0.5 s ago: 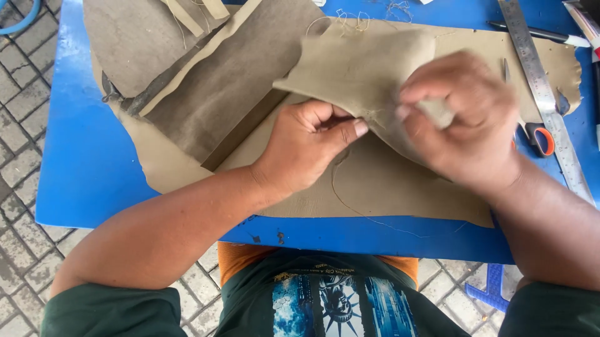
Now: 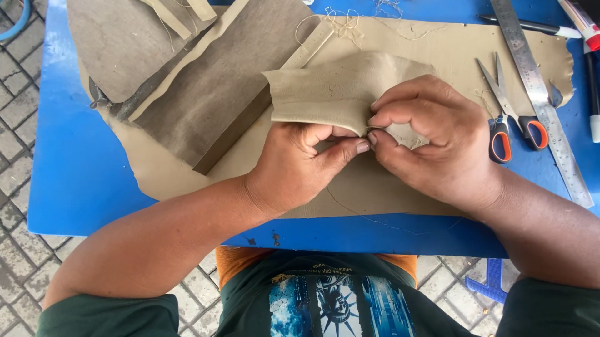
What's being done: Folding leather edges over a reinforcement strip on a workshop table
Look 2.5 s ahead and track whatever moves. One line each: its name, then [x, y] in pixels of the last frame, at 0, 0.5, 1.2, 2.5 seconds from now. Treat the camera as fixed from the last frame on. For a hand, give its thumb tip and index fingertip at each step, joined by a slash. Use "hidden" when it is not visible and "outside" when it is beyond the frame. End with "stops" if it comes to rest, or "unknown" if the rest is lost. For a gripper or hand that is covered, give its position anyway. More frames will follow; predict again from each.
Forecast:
beige leather piece with stitched edge: [361, 98] [361, 97] [361, 99] [369, 112]
right hand: [371, 125]/[374, 122] [394, 126]/[392, 124] [375, 127]/[374, 110] [403, 86]/[400, 89]

